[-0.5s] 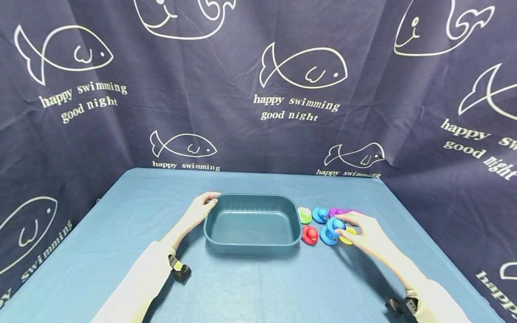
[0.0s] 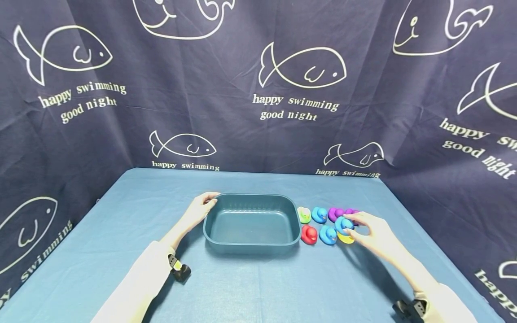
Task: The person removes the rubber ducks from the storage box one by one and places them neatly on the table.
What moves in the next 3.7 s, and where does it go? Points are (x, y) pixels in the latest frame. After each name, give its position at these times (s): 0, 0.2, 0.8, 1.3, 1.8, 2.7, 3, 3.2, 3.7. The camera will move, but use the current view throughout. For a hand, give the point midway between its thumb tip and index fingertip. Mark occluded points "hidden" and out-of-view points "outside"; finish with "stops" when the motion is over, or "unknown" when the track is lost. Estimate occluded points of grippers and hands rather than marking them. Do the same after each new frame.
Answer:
blue rubber duck: (344, 225) (348, 227) (354, 228) (361, 228) (365, 231) (364, 234) stops
right hand: (350, 226) (354, 227) (360, 228) (368, 228) (372, 231) stops

